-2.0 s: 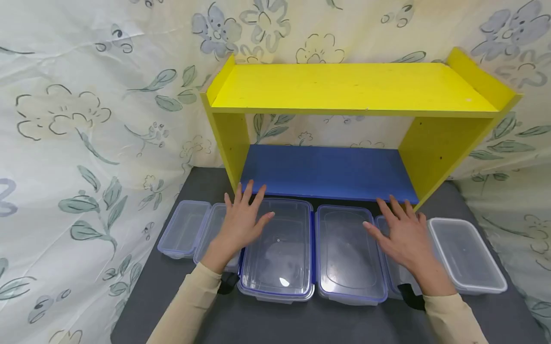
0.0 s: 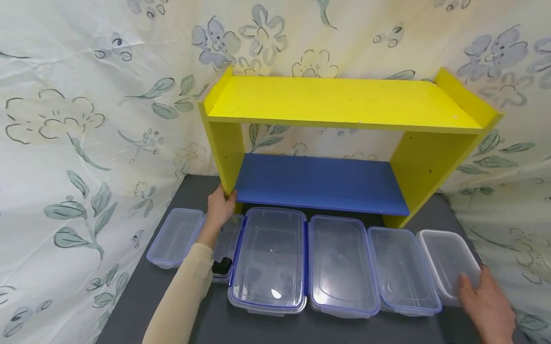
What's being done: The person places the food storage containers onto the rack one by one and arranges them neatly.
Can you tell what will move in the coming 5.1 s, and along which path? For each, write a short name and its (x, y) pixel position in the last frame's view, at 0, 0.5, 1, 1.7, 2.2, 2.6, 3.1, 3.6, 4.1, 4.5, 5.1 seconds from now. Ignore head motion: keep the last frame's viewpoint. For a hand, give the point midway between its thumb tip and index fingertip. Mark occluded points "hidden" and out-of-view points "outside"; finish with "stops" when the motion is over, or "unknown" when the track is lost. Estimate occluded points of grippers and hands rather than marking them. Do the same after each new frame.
clear container with white-rimmed lid: (449, 265) (454, 265) (458, 266) (461, 267) (462, 260) (463, 253) (448, 249) (435, 243) (424, 238) (415, 229) (410, 216)
right hand: (481, 273) (492, 285) (497, 285) (505, 287) unknown

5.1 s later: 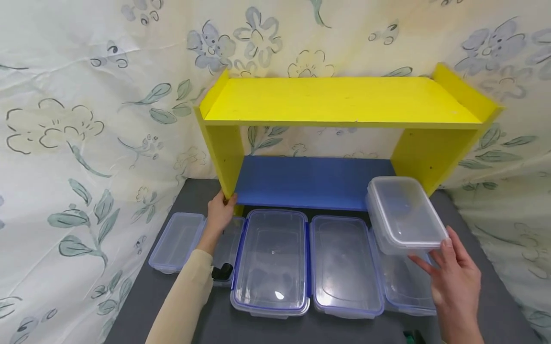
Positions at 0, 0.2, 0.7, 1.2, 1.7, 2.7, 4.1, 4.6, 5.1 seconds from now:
clear container with white-rimmed lid: (407, 214) (404, 211) (401, 201) (397, 192) (396, 189) (393, 184) (388, 172) stops
right hand: (449, 235) (446, 229) (439, 218) (435, 206) (440, 201) (381, 197) (378, 183) (397, 199) (417, 221)

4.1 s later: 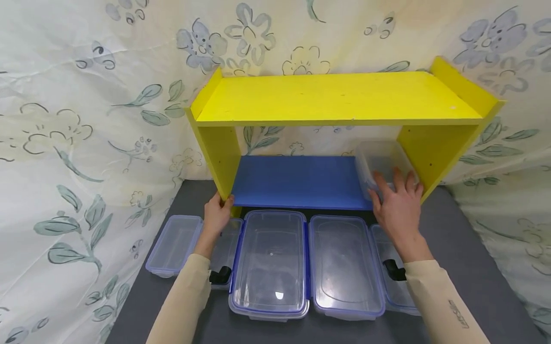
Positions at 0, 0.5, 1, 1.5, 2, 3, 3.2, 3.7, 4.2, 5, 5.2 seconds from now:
medium clear container with blue-rimmed lid: (401, 269) (401, 269) (401, 269) (401, 269) (401, 269) (409, 271) (410, 271) (414, 271) (411, 268) (412, 257) (408, 254)
right hand: (376, 181) (397, 197) (417, 219) (416, 244) (415, 258) (435, 279) (439, 281) (451, 287) (452, 284) (458, 278) (455, 276)

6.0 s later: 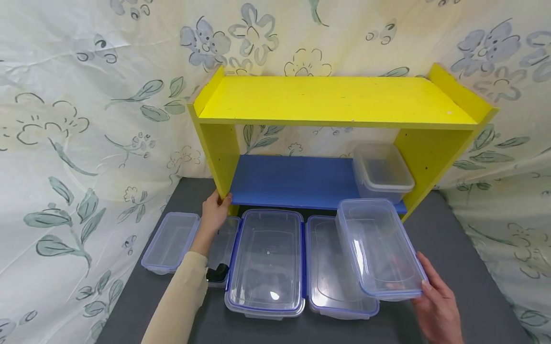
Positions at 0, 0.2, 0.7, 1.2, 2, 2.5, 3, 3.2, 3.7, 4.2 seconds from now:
medium clear container with blue-rimmed lid: (381, 248) (373, 245) (361, 238) (353, 230) (343, 214) (341, 206) (339, 198) (338, 196) (336, 188) (335, 181)
right hand: (424, 268) (416, 265) (403, 257) (392, 249) (371, 235) (369, 225) (366, 215) (364, 213) (361, 205) (359, 196)

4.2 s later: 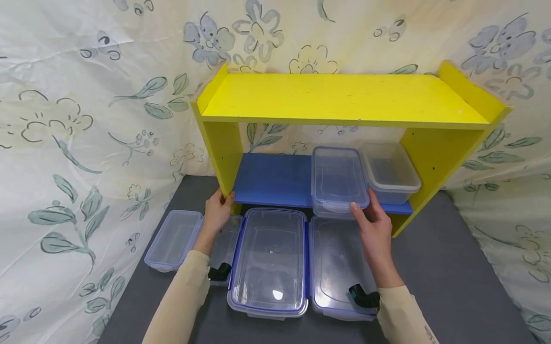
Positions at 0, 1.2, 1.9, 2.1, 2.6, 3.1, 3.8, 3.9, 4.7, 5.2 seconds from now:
medium clear container with blue-rimmed lid: (340, 181) (338, 170) stops
right hand: (365, 196) (362, 185) (362, 183) (363, 184) (368, 188) (372, 195) (375, 212) (373, 215) (374, 237) (367, 250)

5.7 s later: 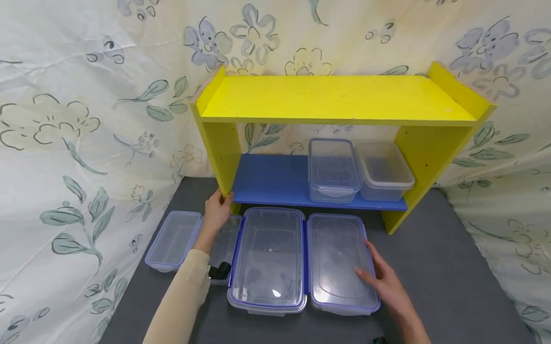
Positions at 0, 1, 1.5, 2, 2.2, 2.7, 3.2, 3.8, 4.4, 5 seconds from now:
large clear container with light blue-rimmed lid: (342, 263) (342, 264) (344, 267) (347, 267) (347, 267) (350, 268) (351, 262) (349, 261) (326, 262) (300, 252)
right hand: (363, 255) (374, 272) (378, 280) (379, 282) (380, 281) (386, 279) (391, 278) (390, 276) (366, 276) (340, 266)

